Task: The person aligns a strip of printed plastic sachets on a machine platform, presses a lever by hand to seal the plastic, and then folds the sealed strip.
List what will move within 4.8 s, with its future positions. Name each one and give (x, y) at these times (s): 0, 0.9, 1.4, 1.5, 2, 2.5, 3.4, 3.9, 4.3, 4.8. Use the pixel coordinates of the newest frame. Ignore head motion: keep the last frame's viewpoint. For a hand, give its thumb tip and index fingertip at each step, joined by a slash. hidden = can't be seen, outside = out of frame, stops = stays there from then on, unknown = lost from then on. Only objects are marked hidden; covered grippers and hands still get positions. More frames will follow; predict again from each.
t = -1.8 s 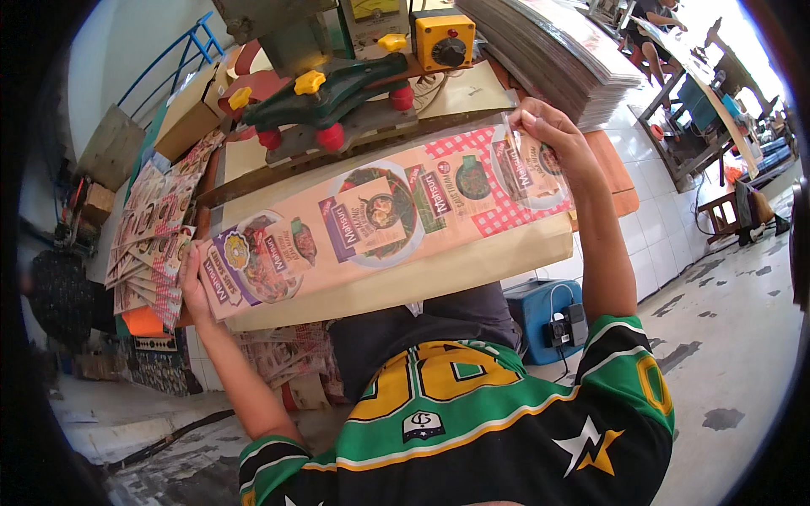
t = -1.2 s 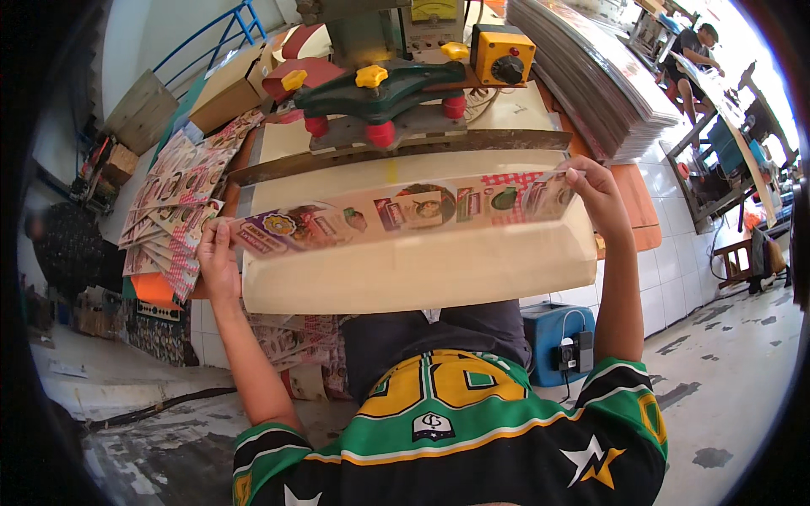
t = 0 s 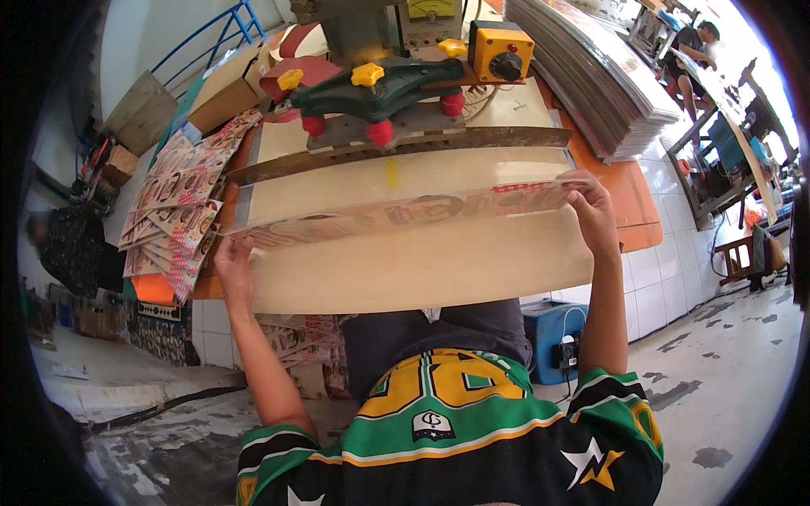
pink printed sachet strip in clear plastic: (405, 213) (421, 224) (420, 227) (420, 224) (412, 203) (409, 182) (402, 184) (406, 181) stops
left hand: (245, 235)/(248, 234) (245, 244)/(250, 235) (248, 241)/(247, 222) (251, 240)/(246, 219) (263, 223)/(266, 209) (268, 200)/(269, 193) stops
right hand: (568, 186)/(563, 181) (566, 189)/(549, 176) (557, 183)/(543, 174) (557, 179)/(547, 173) (543, 178)/(542, 171) (535, 157)/(536, 154) stops

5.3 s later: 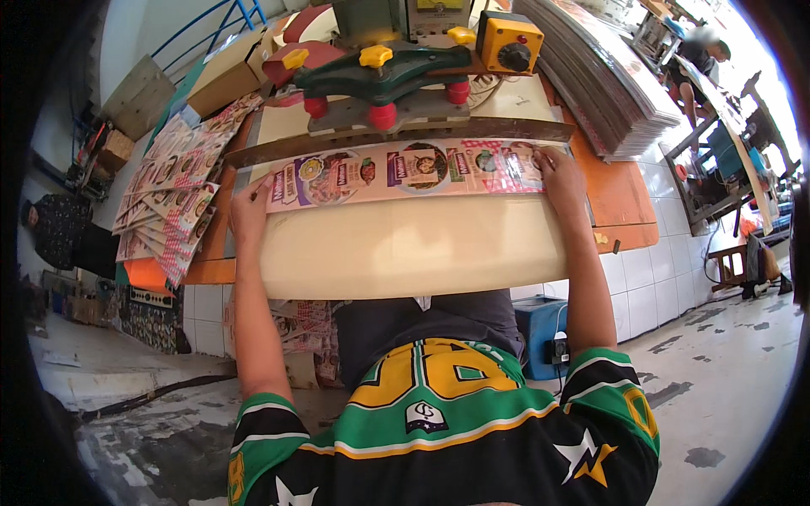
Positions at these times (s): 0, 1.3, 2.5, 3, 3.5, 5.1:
left hand: (269, 178)/(267, 175) (272, 216)/(270, 203) stops
right hand: (536, 154)/(538, 151) (543, 179)/(542, 169) stops

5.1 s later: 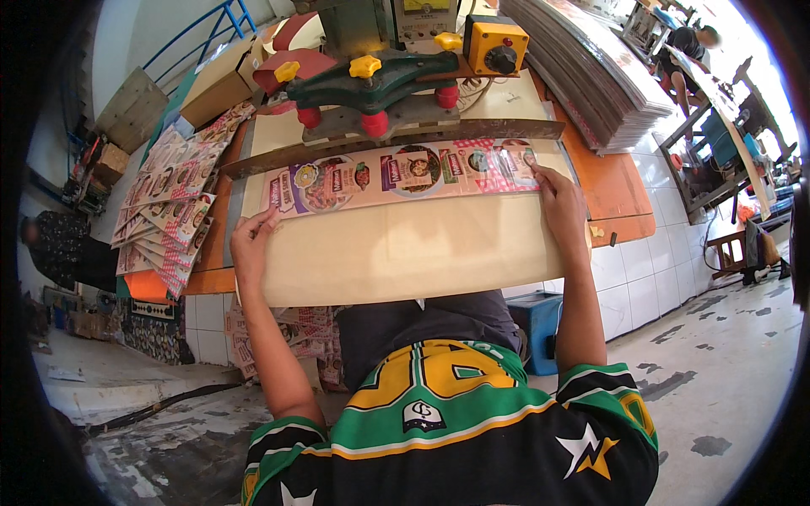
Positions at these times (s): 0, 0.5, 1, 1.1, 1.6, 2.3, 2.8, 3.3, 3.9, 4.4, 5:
pink printed sachet strip in clear plastic: (400, 172) (399, 172) (400, 171) (401, 172) (399, 170) (399, 173) (399, 172) (401, 172) (407, 185) (418, 210) (421, 248)
left hand: (274, 220)/(270, 208) (275, 219)/(271, 207) (273, 220)/(270, 206) (273, 219)/(268, 203) (268, 187)/(272, 173) (270, 188)/(273, 174) (269, 186)/(271, 172) (266, 188)/(267, 172) (259, 204)/(258, 190) (211, 249)/(198, 229) (214, 278)/(198, 266)
right hand: (543, 180)/(538, 166) (541, 178)/(537, 167) (543, 177)/(541, 166) (544, 176)/(541, 166) (526, 151)/(526, 145) (527, 149)/(529, 148) (529, 152)/(528, 143) (534, 151)/(532, 133) (554, 165)/(559, 140) (618, 190)/(632, 163) (578, 200)/(561, 205)

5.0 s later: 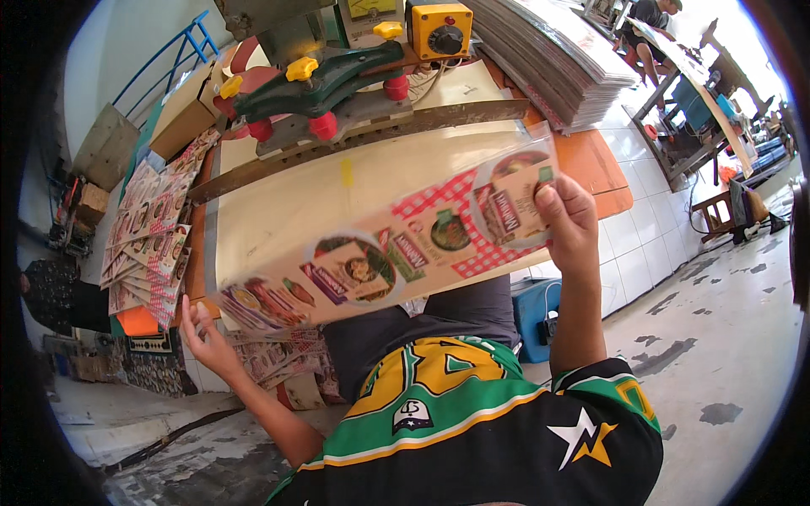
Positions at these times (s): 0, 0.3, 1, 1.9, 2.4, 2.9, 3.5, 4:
pink printed sachet strip in clear plastic: (386, 253) (362, 315) (368, 332) (434, 287) (587, 257) (612, 184) (598, 183) (484, 179)
thin clear plastic edge trim: hidden hidden (393, 207) (210, 303) (252, 352) hidden hidden hidden
left hand: (198, 307)/(182, 296) (275, 272)/(267, 248) (383, 209)/(388, 213) (157, 291)/(160, 289) (139, 365)/(141, 362) (130, 388)/(133, 377) (211, 368)/(203, 338) (297, 351)/(311, 300)
right hand: (541, 184)/(525, 191) (479, 230)/(484, 238) (433, 265)/(439, 261) (608, 185)/(587, 169) (695, 178)/(682, 164) (703, 195)/(693, 179) (692, 195)/(683, 179) (643, 172)/(627, 157)

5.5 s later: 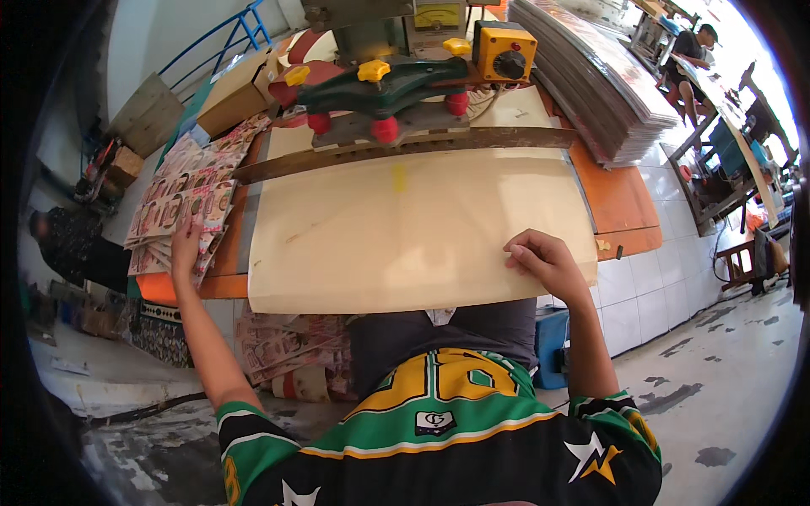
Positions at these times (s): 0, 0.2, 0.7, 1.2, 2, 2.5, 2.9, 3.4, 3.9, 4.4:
pink printed sachet strip in clear plastic: (597, 44) (597, 44) (597, 44) (606, 50) (606, 47) (625, 50) (641, 77) (673, 101) (673, 125) (500, 252)
left hand: (195, 225)/(188, 212) (189, 224)/(184, 212) (188, 221)/(184, 208) (189, 222)/(186, 209) (190, 223)/(185, 210) (195, 217)/(190, 204) (191, 223)/(186, 209) (183, 225)/(174, 210) (180, 220)/(165, 211) (233, 274)/(256, 229)
right hand: (515, 248)/(510, 253) (535, 227)/(530, 227) (631, 105)/(656, 90) (631, 105)/(649, 103) (670, 101)/(677, 106) (689, 80)/(682, 86) (725, 145)/(720, 144) (759, 209)/(758, 202) (763, 246)/(764, 235) (699, 190)/(693, 166)

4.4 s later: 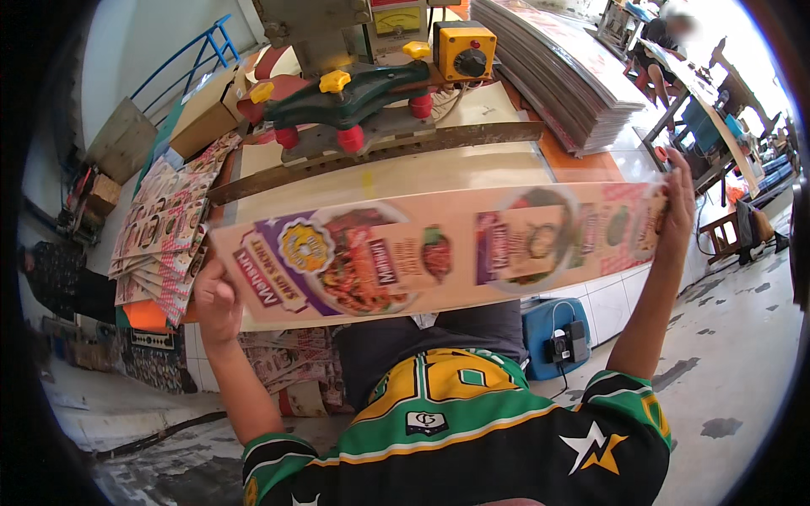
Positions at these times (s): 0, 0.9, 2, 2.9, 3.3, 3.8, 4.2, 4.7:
pink printed sachet strip in clear plastic: (475, 249) (409, 259) (407, 237) (391, 190) (389, 190) stops
left hand: (217, 292)/(237, 245) (195, 270)/(203, 249) (238, 265)/(242, 262) (258, 212)/(259, 202) stops
right hand: (677, 171)/(669, 148) (600, 169)/(577, 169) (563, 202)/(560, 203) (515, 166)/(510, 158) stops

